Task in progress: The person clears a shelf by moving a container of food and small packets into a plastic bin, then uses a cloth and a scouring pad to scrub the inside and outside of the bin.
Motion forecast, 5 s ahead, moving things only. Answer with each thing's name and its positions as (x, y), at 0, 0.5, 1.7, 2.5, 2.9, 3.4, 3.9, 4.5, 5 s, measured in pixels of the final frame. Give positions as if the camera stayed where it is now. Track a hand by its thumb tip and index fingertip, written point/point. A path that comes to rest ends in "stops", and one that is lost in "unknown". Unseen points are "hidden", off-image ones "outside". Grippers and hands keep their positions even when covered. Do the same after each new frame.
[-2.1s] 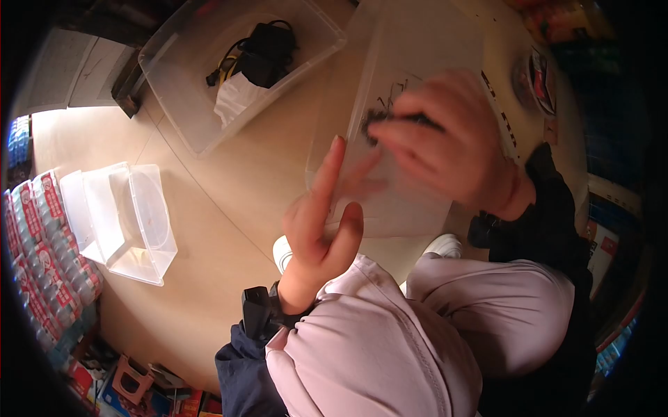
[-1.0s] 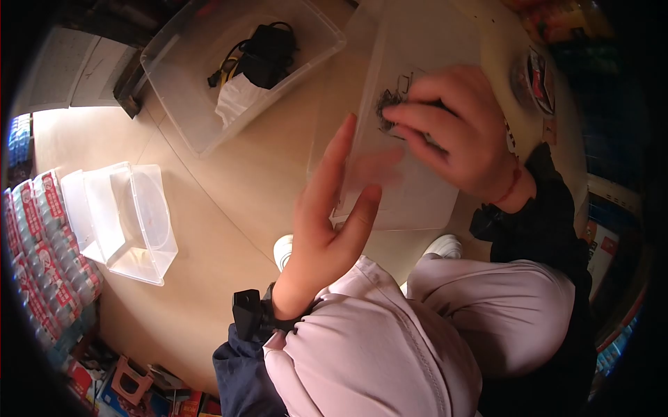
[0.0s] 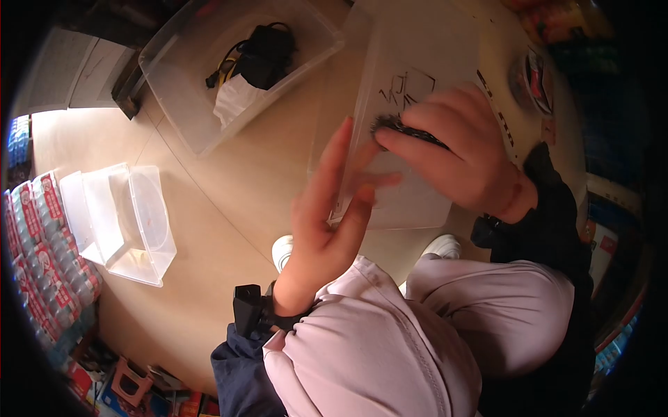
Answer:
steel wool scouring pad: (402, 128) (400, 129) (398, 120) (404, 123) (408, 123) (412, 126) (397, 147) (405, 141) (398, 150)
right hand: (417, 158)/(401, 134) (415, 159)/(395, 135) (400, 157)/(391, 131) (408, 151)/(390, 135) (410, 150)/(393, 134) (416, 156)/(396, 138) (414, 168)/(393, 150) (421, 166)/(400, 147) (417, 173)/(393, 155)

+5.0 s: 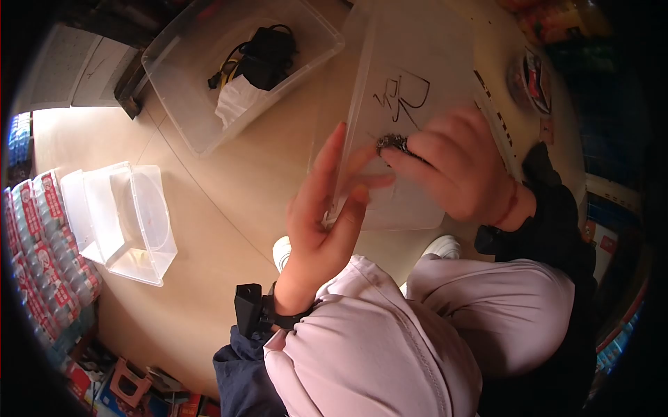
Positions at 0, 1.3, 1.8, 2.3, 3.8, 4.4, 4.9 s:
steel wool scouring pad: (400, 146) (421, 113) (410, 145) (416, 148) (410, 155) (415, 151) (426, 144)
right hand: (418, 169)/(394, 151) (425, 149)/(408, 129) (422, 162)/(402, 146) (417, 162)/(407, 155) (418, 168)/(402, 160) (417, 164)/(407, 155) (426, 165)/(412, 152)

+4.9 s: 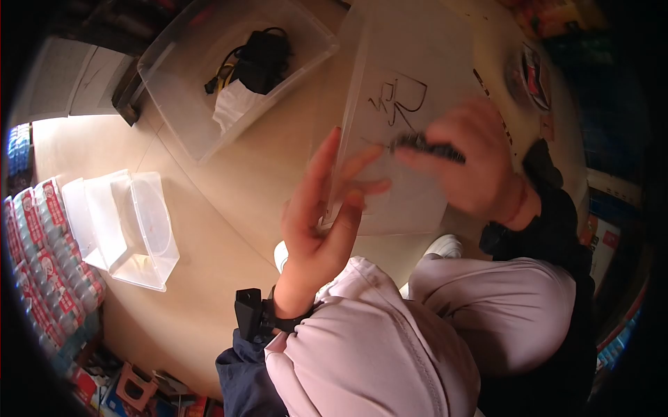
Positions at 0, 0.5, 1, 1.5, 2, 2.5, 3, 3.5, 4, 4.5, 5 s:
steel wool scouring pad: (424, 146) (434, 124) (430, 151) (451, 129) (446, 197) (454, 67) (470, 34) (467, 37) (454, 31) (452, 9) (435, 19)
left hand: (357, 194)/(328, 129) (358, 189)/(329, 127) (358, 193)/(329, 130) (361, 192)/(335, 124) (360, 189)/(335, 119) (356, 193)/(332, 122) (359, 188)/(338, 119) (363, 187)/(334, 121) (361, 188)/(335, 122) (353, 192)/(344, 124) (351, 192)/(340, 125)
right hand: (424, 168)/(409, 155) (433, 157)/(419, 141) (432, 166)/(422, 157) (453, 153)/(433, 136) (453, 194)/(433, 194) (475, 75)/(446, 61) (488, 53)/(466, 36) (490, 57)/(464, 40) (477, 50)/(449, 31) (478, 36)/(443, 11) (455, 39)/(428, 24)

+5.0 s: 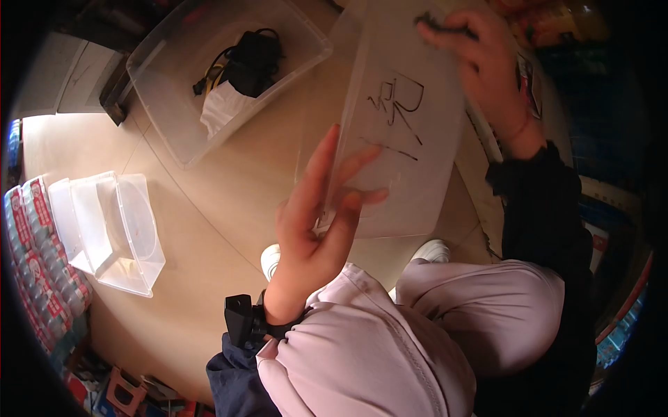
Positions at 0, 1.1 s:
steel wool scouring pad: (435, 26) (418, 2)
left hand: (346, 199)/(336, 131) (352, 192)/(328, 120)
right hand: (454, 47)/(428, 31) (432, 17)/(399, 5)

